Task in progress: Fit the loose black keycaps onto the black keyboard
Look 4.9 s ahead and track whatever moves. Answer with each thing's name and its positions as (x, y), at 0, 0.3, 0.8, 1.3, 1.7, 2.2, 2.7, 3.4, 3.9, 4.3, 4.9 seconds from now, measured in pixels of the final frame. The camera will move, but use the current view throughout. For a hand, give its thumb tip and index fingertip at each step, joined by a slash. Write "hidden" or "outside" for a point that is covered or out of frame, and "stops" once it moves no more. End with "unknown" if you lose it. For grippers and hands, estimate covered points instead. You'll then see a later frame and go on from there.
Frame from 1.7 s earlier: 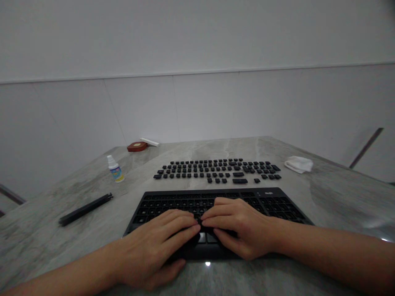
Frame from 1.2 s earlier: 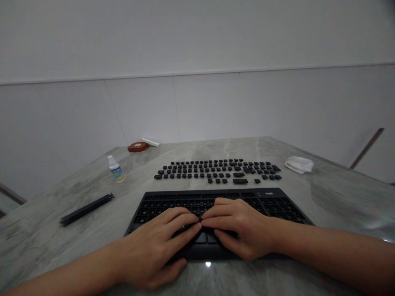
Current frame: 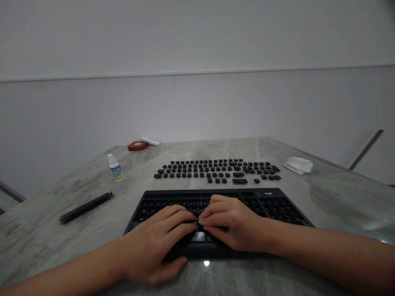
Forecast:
left hand: (179, 256)/(200, 232) (178, 256)/(200, 232) (178, 256)/(200, 231) (178, 256)/(201, 230) (178, 256)/(201, 231) (178, 256)/(201, 226) (177, 256)/(201, 231) (184, 257)/(205, 227) (187, 243)/(200, 211) (207, 173)/(208, 175) (206, 181)/(208, 181)
right hand: (203, 228)/(199, 230) (204, 229)/(199, 230) (205, 229)/(199, 231) (205, 228)/(204, 232) (204, 232)/(204, 233) (203, 230)/(201, 231) (206, 232)/(204, 236) (208, 245)/(206, 239) (216, 204)/(218, 210) (217, 172)/(216, 174) (213, 180)/(210, 182)

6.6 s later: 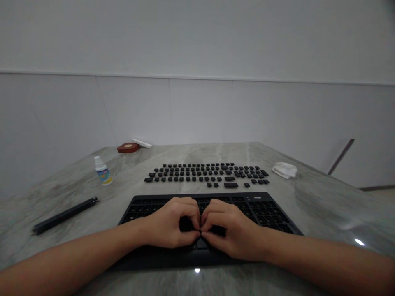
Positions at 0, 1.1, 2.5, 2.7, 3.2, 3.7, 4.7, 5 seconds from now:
left hand: (198, 235)/(195, 236) (194, 212)/(192, 219) (197, 226)/(196, 231) (197, 225)/(195, 231) (198, 224)/(198, 227) (197, 225)/(202, 226) (188, 218)/(198, 226) (188, 225)/(199, 239)
right hand: (206, 234)/(207, 238) (206, 236)/(204, 239) (208, 239)/(204, 247) (208, 239)/(204, 249) (205, 239)/(208, 252) (205, 242)/(213, 255) (218, 191)/(213, 192) (219, 193)/(213, 195)

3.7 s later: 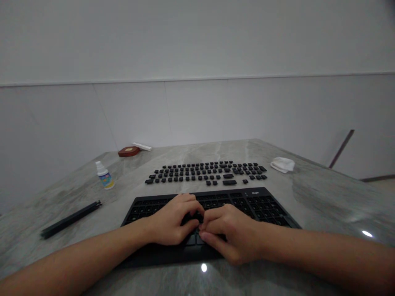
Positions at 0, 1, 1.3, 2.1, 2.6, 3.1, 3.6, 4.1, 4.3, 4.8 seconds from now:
black keycap: (208, 183) (208, 183) (208, 183) (208, 183) (204, 185) (206, 185) (195, 195) (198, 200) (200, 203) (202, 216)
left hand: (196, 220)/(201, 221) (187, 214)/(197, 221) (187, 220)/(198, 232) (192, 219)/(202, 233) (187, 216)/(200, 226) (184, 208)/(197, 213) (192, 203)/(196, 198) (198, 205)/(196, 209) (199, 208)/(199, 209) (201, 218)/(204, 219)
right hand: (204, 235)/(212, 247) (217, 187)/(212, 189) (217, 189)/(212, 191) (213, 190)/(208, 188) (211, 191)/(208, 194) (209, 196)/(204, 194) (213, 214)/(196, 199) (214, 206)/(202, 194) (213, 207)/(204, 200) (206, 227)/(207, 223)

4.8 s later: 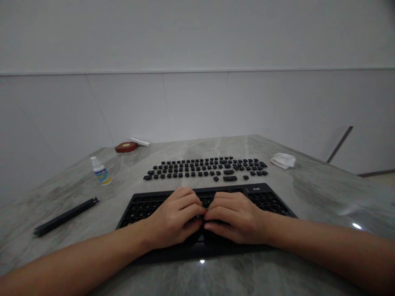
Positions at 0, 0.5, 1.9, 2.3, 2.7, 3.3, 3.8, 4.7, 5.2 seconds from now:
right hand: (208, 226)/(209, 222) (207, 225)/(210, 214) (213, 210)/(211, 215) (212, 210)/(209, 216) (212, 210)/(209, 215) (210, 222)/(211, 220) (211, 219)/(205, 213) (212, 218)/(207, 215) (211, 216)/(207, 216)

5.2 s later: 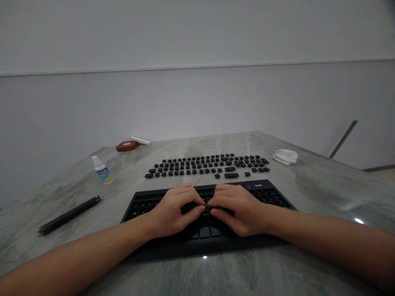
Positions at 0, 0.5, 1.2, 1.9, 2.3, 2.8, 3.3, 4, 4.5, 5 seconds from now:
left hand: (203, 207)/(204, 211) (202, 206)/(203, 210) (208, 216)/(208, 219) (206, 218)/(214, 224) (206, 216)/(215, 223) (205, 215)/(215, 222) (194, 205)/(207, 210) (195, 214)/(210, 225) (207, 216)/(211, 216) (205, 213)/(205, 219)
right hand: (213, 213)/(209, 212) (213, 209)/(209, 212) (215, 216)/(216, 220) (218, 219)/(214, 224) (218, 218)/(213, 222) (215, 224)/(213, 222) (216, 223)/(215, 223) (215, 222)/(210, 220) (211, 215)/(212, 215) (212, 220)/(208, 215)

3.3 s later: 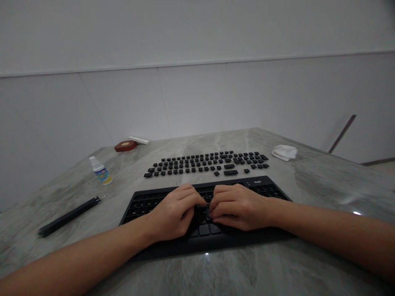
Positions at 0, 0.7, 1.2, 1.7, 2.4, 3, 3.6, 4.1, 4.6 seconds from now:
left hand: (193, 203)/(207, 208) (194, 212)/(209, 223) (206, 214)/(210, 214) (204, 211)/(204, 217) (203, 210)/(207, 216) (205, 211)/(202, 217) (202, 208)/(202, 210) (195, 207)/(203, 211) (190, 206)/(202, 211)
right hand: (215, 221)/(214, 221) (214, 219)/(209, 218) (211, 212)/(211, 213) (211, 218)/(207, 212) (210, 217)/(208, 212) (210, 219)/(206, 209) (212, 213)/(207, 209) (213, 216)/(209, 213) (212, 217)/(206, 215)

